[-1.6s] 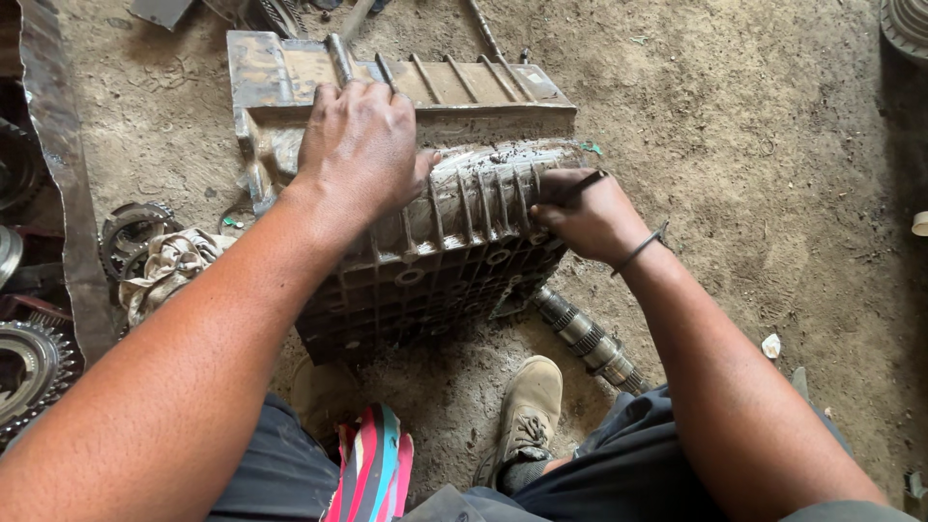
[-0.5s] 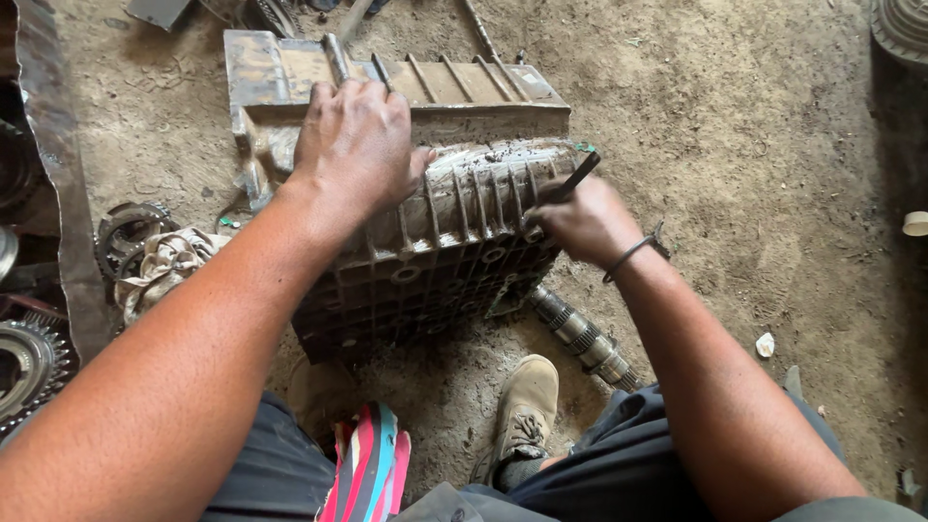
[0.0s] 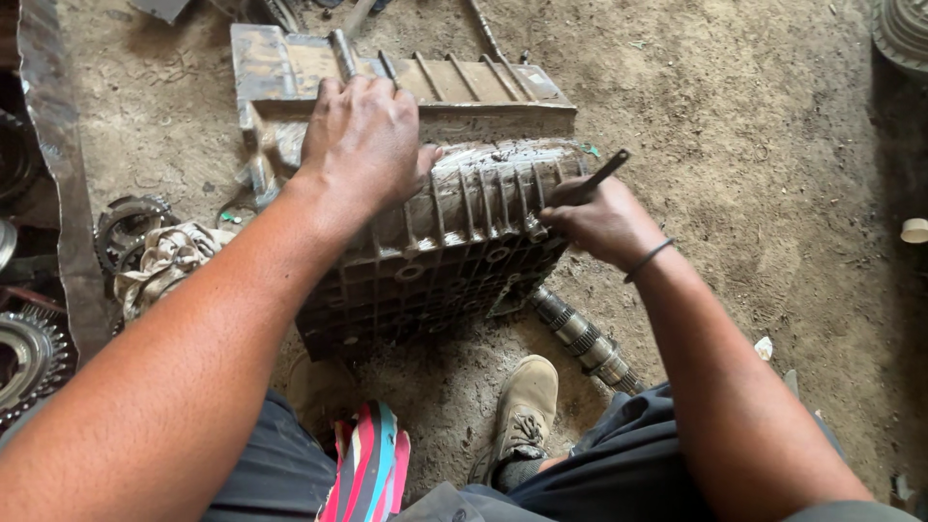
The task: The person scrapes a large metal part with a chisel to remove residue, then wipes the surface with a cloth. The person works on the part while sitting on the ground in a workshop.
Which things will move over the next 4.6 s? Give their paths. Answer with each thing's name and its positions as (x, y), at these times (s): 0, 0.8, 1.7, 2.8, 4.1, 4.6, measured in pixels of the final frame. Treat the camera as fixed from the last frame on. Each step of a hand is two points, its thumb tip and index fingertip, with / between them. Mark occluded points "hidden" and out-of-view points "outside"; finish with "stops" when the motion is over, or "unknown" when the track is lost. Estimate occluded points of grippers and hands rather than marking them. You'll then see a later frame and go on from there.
thin flat metal scraper blade: (589, 183) (577, 181) (585, 155) (602, 146) (584, 170) (582, 164)
right hand: (542, 213)/(541, 215) (538, 181)/(550, 195) (545, 194)/(548, 215) (551, 164)/(547, 167) (548, 198)/(550, 198) (536, 190)/(540, 189)

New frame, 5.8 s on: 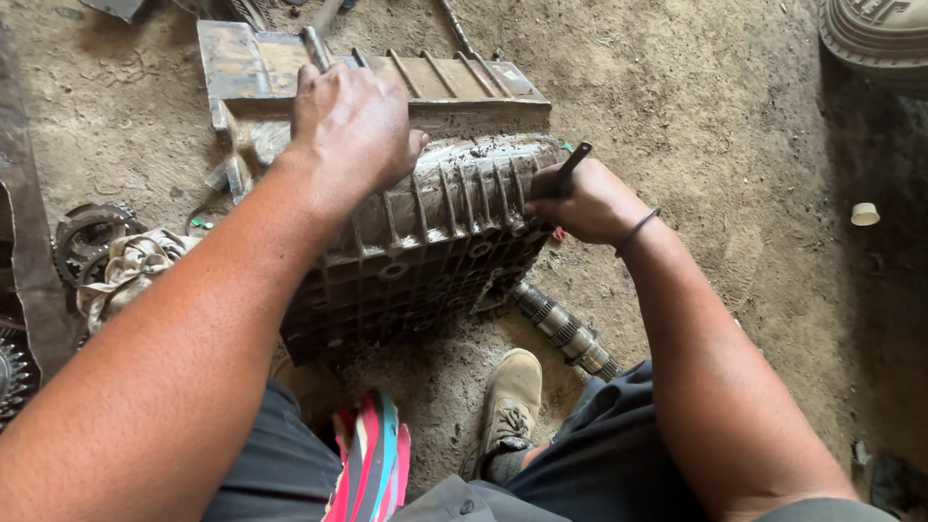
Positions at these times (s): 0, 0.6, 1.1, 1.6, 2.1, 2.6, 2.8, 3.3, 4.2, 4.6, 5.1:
thin flat metal scraper blade: (563, 171) (576, 154) (579, 160) (577, 145) (552, 161) (557, 160) (557, 157) (558, 150) (536, 166) (470, 166) (511, 162)
red, teal and cream striped cloth: (370, 458) (370, 458) (370, 458) (370, 458) (370, 458) (370, 458) (370, 458) (370, 458) (370, 458) (370, 458) (373, 496)
left hand: (404, 136)/(358, 114) (411, 138)/(361, 119) (411, 141)/(359, 113) (414, 142)/(359, 112) (413, 142)/(359, 112) (412, 140)/(361, 109) (412, 140)/(360, 111) (410, 138)/(359, 112) (409, 139)/(360, 105) (439, 140)/(400, 101) (388, 500)/(381, 479)
right hand: (523, 197)/(530, 203) (533, 164)/(532, 175) (537, 170)/(537, 178) (531, 169)/(528, 171) (525, 177)/(519, 179) (517, 185)/(516, 185) (519, 178)/(516, 183) (518, 180)/(518, 183) (516, 196)/(510, 193) (487, 204)/(496, 206) (501, 190)/(505, 183)

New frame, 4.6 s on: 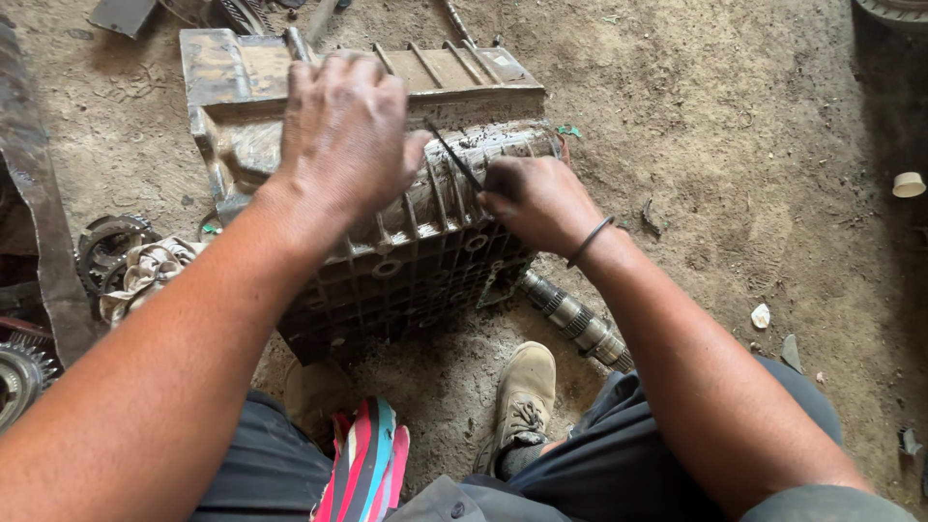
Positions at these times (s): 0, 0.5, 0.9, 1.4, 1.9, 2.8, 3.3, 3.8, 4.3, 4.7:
thin flat metal scraper blade: (457, 158) (483, 150) (590, 294) stops
red, teal and cream striped cloth: (367, 463) (376, 494) (314, 507) (388, 333) (909, 270) (558, 151) (364, 117) (437, 135) (639, 131) (503, 298)
left hand: (425, 133)/(382, 95) (380, 499)/(373, 478) outside outside/(899, 114) (260, 438)/(287, 377) (618, 194)/(619, 166) (513, 138)/(516, 127) (447, 137)/(491, 95) (710, 355)/(708, 235) (561, 180)/(508, 94)
right hand: (483, 196)/(493, 197) (487, 182)/(493, 174) (433, 383)/(379, 323) (711, 234)/(571, 265) outside (660, 239)/(607, 218) (618, 245)/(646, 166) (485, 290)/(499, 178) (702, 152)/(665, 83) (548, 231)/(507, 215)

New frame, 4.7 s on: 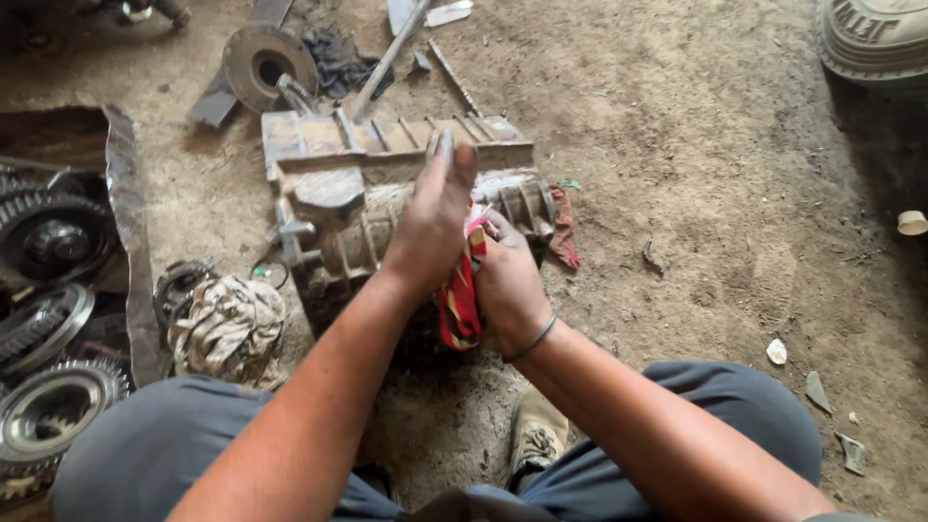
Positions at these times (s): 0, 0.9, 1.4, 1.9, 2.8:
red, teal and cream striped cloth: (464, 283) (544, 110) (367, 156) (554, 182) (423, 235)
left hand: (474, 174)/(446, 132) (451, 163)/(521, 142) (341, 107)/(389, 103) (524, 186)/(526, 205) (364, 93)/(359, 100)
right hand: (469, 206)/(446, 202) (557, 83)/(551, 84) (450, 231)/(386, 219) (506, 113)/(508, 82) (491, 363)/(473, 328)

